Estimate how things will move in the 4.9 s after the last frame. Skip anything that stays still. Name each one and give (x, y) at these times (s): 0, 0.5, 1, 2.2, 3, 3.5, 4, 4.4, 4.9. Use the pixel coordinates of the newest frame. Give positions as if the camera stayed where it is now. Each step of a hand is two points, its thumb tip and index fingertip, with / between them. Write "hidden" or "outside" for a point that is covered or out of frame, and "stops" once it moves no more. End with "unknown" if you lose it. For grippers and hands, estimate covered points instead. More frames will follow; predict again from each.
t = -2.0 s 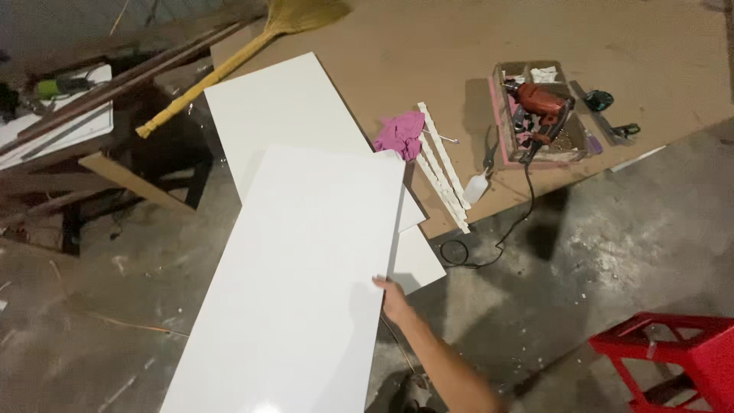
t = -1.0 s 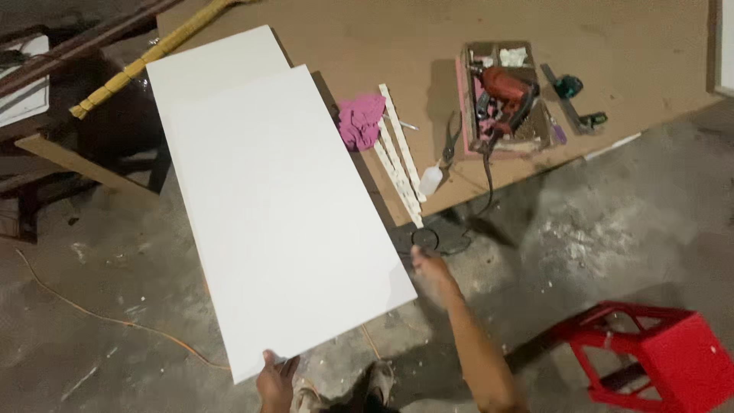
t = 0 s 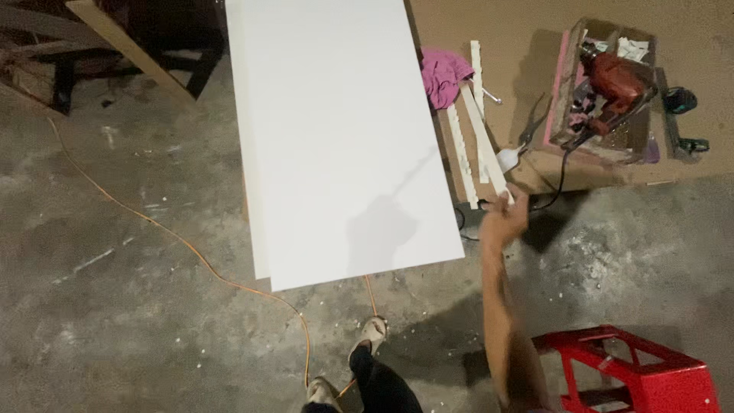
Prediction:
white notched edge strip: (485, 145) (459, 339) (295, 359) (319, 157) (320, 189) stops
pink cloth: (444, 76) (444, 76) (444, 76) (444, 76) (479, 63) (501, 240) (528, 257) (536, 278) (522, 304)
right hand: (509, 204)/(509, 197) outside outside (449, 122)/(459, 83) (483, 81)/(488, 78) (516, 213)/(531, 213) (600, 297)/(571, 259) (651, 323)/(733, 298) (506, 355)/(523, 310)

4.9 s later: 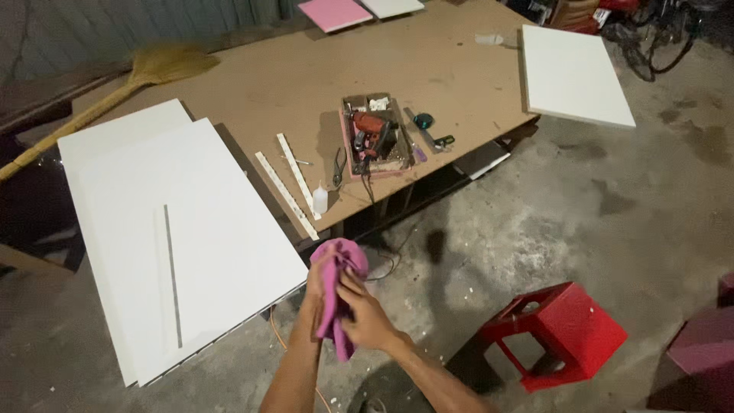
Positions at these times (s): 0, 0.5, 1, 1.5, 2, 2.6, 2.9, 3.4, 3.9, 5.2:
pink cloth: (337, 285) (380, 267) (372, 290) (424, 258) (359, 288) (332, 273) (344, 282) (355, 281) (332, 308) (349, 309)
left hand: (339, 243)/(351, 258) (364, 272)/(387, 269) (316, 250)/(351, 221) (385, 299)/(364, 267) (382, 295)/(374, 270) (326, 295)/(332, 269) (350, 310)/(356, 308) (323, 296)/(318, 297) (330, 303)/(323, 273) (350, 283)/(353, 270)
right hand: (334, 327)/(327, 285) (380, 235)/(396, 240) (443, 258)/(421, 236) (435, 260)/(413, 253) (355, 268)/(361, 257) (350, 285)/(339, 257) (340, 284)/(349, 262) (346, 263)/(363, 254) (310, 300)/(326, 277) (354, 268)/(355, 251)

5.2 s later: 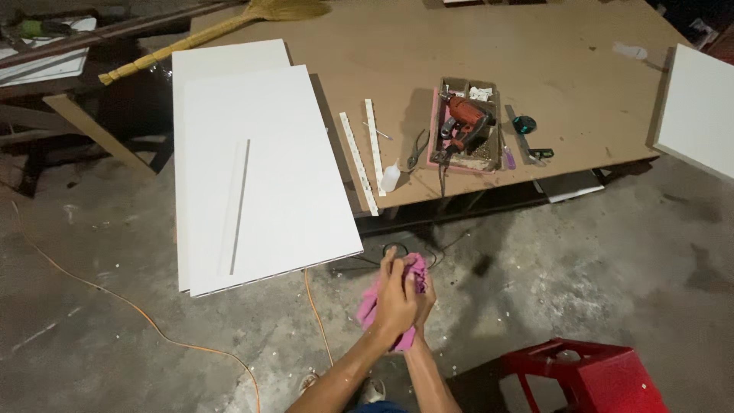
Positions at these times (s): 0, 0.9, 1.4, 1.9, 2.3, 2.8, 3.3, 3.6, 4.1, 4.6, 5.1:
white notched edge strip: (235, 205) (235, 205) (235, 205) (239, 215) (315, 289) (288, 337) (279, 287) (283, 268) (288, 248) (292, 238) (294, 235)
pink cloth: (392, 301) (443, 177) (411, 129) (406, 134) stops
right hand: (416, 266)/(421, 248) (447, 135)/(463, 141) (407, 100)/(425, 99) (429, 116)/(433, 111) (359, 264)/(371, 262) (376, 293)/(374, 290) (370, 275)/(378, 266) (367, 262)/(377, 255) (369, 263)/(377, 257) (366, 256)/(372, 254) (363, 254)/(371, 251)

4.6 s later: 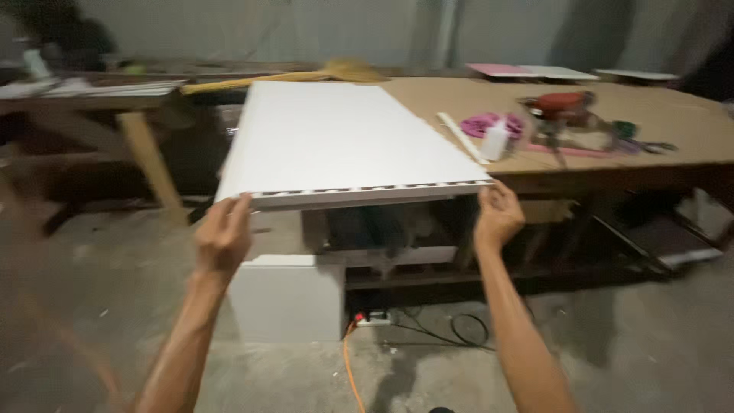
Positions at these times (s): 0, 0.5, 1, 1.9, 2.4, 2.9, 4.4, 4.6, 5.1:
white notched edge strip: (369, 193) (372, 189) (370, 190) (378, 249) (381, 251) (381, 255) (368, 270) (378, 267) (381, 255)
small white glue bottle: (494, 141) (494, 141) (494, 141) (494, 141) (494, 141) (494, 141) (485, 141) (496, 146) (444, 236)
left hand: (246, 208)/(251, 201) (251, 203)/(254, 195) (250, 204)/(252, 195) (249, 220)/(240, 231) (248, 219)/(240, 231) (250, 222)/(245, 232) (229, 236)/(234, 243) (235, 231)/(240, 241) (239, 216)/(244, 227)
right hand: (483, 190)/(494, 181) (479, 188)/(494, 177) (481, 187)/(494, 177) (497, 201)/(501, 204) (487, 190)/(493, 202) (485, 196)/(493, 202) (485, 127)/(475, 124) (476, 141)/(492, 126) (445, 235)/(453, 216)

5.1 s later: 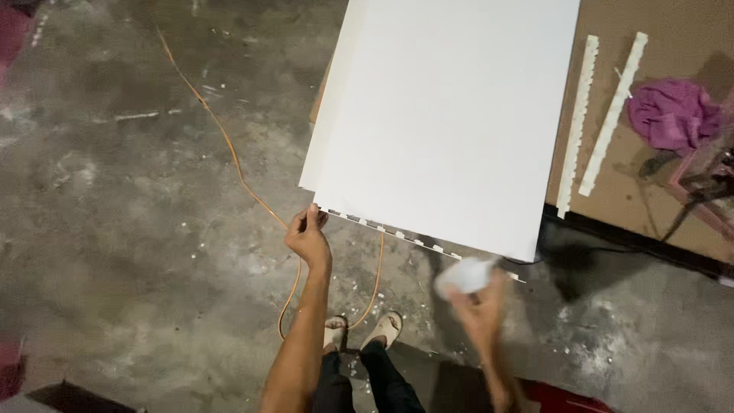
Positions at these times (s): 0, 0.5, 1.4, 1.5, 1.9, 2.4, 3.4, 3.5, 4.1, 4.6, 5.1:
small white glue bottle: (467, 276) (351, 255) (352, 248) (352, 247) (353, 248) (351, 247) (351, 246) (352, 246) (365, 257) stops
right hand: (457, 296)/(484, 271) (336, 275)/(356, 253) (334, 264)/(353, 245) (333, 263)/(354, 245) (336, 264)/(354, 245) (334, 263)/(355, 244) (334, 261)/(351, 244) (334, 260)/(351, 245) (345, 268)/(364, 256) stops

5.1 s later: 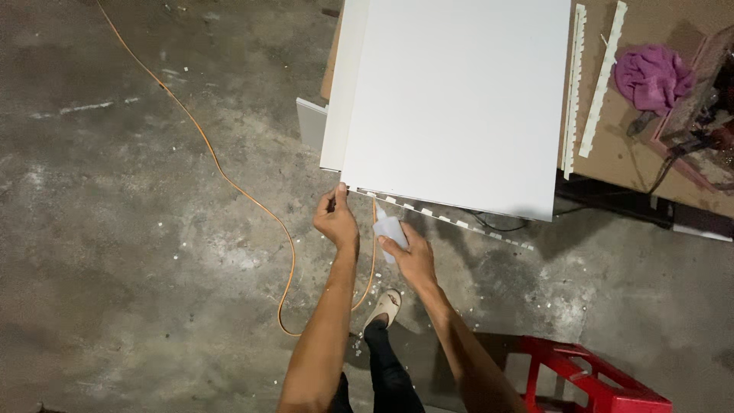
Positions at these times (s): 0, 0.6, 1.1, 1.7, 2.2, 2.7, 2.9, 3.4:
small white glue bottle: (390, 234) (402, 243) (405, 243) (405, 244) (416, 252) (416, 252) (415, 252) (423, 253)
right hand: (378, 244)/(390, 232) (395, 250)/(404, 239) (397, 251)/(405, 243) (396, 249)/(405, 242) (407, 256)/(417, 251) (409, 257)/(416, 251) (409, 256)/(418, 250) (415, 257)/(424, 252)

